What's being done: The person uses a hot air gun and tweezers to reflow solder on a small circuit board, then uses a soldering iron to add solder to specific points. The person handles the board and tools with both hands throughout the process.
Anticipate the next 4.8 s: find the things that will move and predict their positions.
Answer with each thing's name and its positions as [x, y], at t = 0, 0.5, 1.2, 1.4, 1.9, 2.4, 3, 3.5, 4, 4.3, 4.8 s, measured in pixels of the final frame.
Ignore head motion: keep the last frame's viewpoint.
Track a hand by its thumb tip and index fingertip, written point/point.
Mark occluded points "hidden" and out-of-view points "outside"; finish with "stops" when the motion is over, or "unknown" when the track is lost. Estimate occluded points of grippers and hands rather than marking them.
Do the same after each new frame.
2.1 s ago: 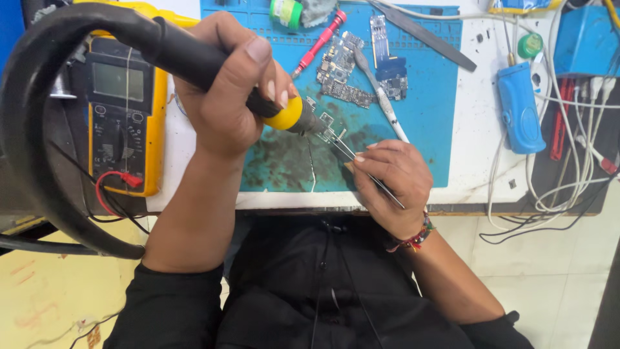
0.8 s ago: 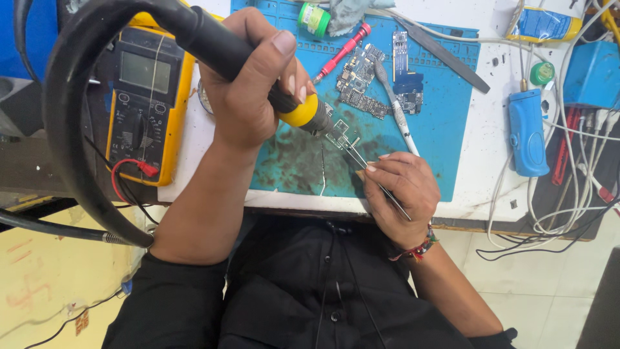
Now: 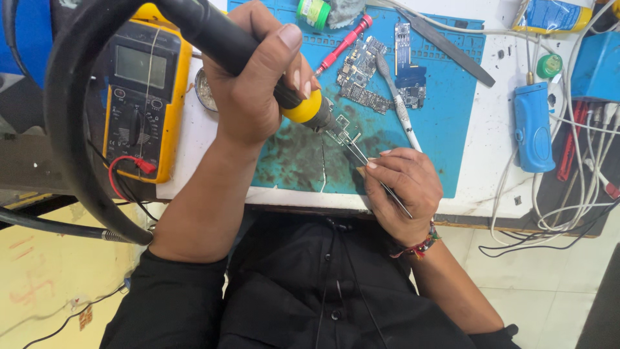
black and yellow hot air gun: [250, 66] [273, 64] [290, 78] [292, 76] [300, 81] [356, 133] [361, 156] [353, 165] [352, 164] [356, 163] [348, 169]
metal tweezers: [377, 178] [389, 176] [398, 183] [400, 181] [404, 183] [417, 207] [403, 221] [400, 228] [400, 226] [400, 225] [399, 231]
left hand: [289, 34]/[280, 63] [312, 35]/[301, 61] [329, 48]/[317, 75] [332, 44]/[320, 72] [340, 53]/[328, 80] [402, 115]/[380, 135] [416, 147]/[385, 169] [406, 155]/[379, 176] [406, 155]/[378, 175] [410, 157]/[379, 179] [401, 159]/[378, 173]
right hand: [366, 171]/[372, 168] [377, 168]/[384, 165] [386, 172]/[393, 170] [388, 170]/[394, 167] [393, 173]/[400, 170] [405, 198]/[412, 196] [391, 212]/[397, 211] [388, 219]/[393, 219] [388, 217]/[394, 217] [388, 216]/[393, 215] [386, 220]/[392, 221]

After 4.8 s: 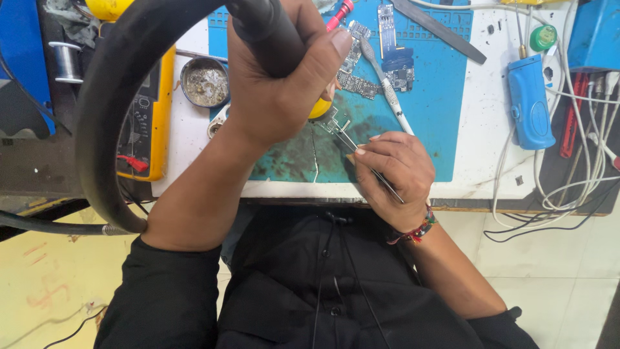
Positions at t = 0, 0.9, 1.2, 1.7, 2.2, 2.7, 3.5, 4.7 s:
black and yellow hot air gun: [282, 57] [281, 61] [286, 62] [282, 57] [280, 59] [290, 64] stops
left hand: [342, 38]/[319, 63] [341, 40]/[321, 67] [346, 45]/[323, 69] [341, 35]/[323, 63] [339, 41]/[319, 65] [350, 45]/[326, 72] stops

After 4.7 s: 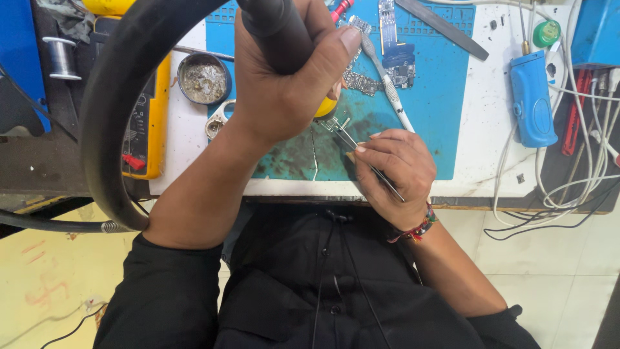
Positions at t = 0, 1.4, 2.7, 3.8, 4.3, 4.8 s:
left hand: [352, 36]/[328, 65] [348, 36]/[319, 70] [346, 35]/[324, 59] [350, 42]/[327, 67] [356, 45]/[329, 73] [360, 47]/[333, 75]

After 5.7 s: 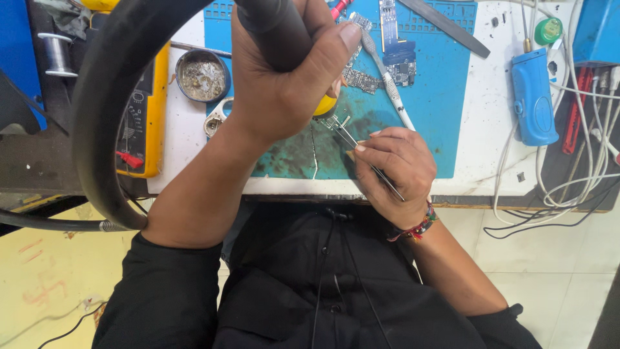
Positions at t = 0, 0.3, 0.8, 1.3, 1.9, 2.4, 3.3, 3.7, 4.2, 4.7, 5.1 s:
black and yellow hot air gun: [290, 53] [290, 53] [285, 54] [283, 52] [283, 51] [286, 56] [290, 61] [290, 61] [289, 60] [291, 64] [294, 67]
left hand: [351, 33]/[330, 60] [352, 32]/[328, 60] [347, 34]/[323, 61] [344, 31]/[321, 56] [345, 33]/[319, 55] [346, 37]/[323, 62] [351, 40]/[323, 70] [351, 39]/[327, 68] [350, 38]/[326, 67] [352, 44]/[324, 71] [355, 46]/[326, 73]

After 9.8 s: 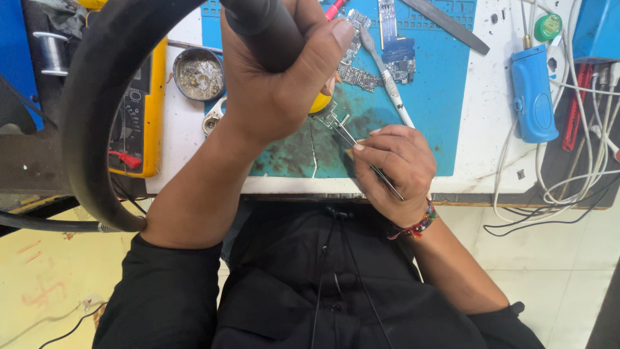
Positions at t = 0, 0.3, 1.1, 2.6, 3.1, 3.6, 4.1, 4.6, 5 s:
black and yellow hot air gun: [281, 53] [280, 54] [278, 54] [281, 55] [285, 55] [287, 56] [293, 58] [297, 60] [286, 63]
metal tweezers: [368, 162] [368, 162] [368, 163] [370, 164] [374, 162] [375, 161] [376, 161] [375, 161] [391, 161]
left hand: [343, 31]/[322, 61] [343, 27]/[322, 61] [341, 30]/[323, 60] [346, 32]/[325, 67] [348, 34]/[330, 63] [350, 33]/[329, 62] [354, 35]/[330, 64] [359, 38]/[332, 68] [350, 43]/[330, 73]
right hand: [355, 153]/[359, 149] [355, 154]/[359, 150] [355, 154]/[359, 151] [358, 155]/[363, 151] [360, 154]/[366, 150] [360, 153]/[366, 148] [360, 153]/[366, 148] [360, 153]/[366, 148] [377, 152]/[389, 150]

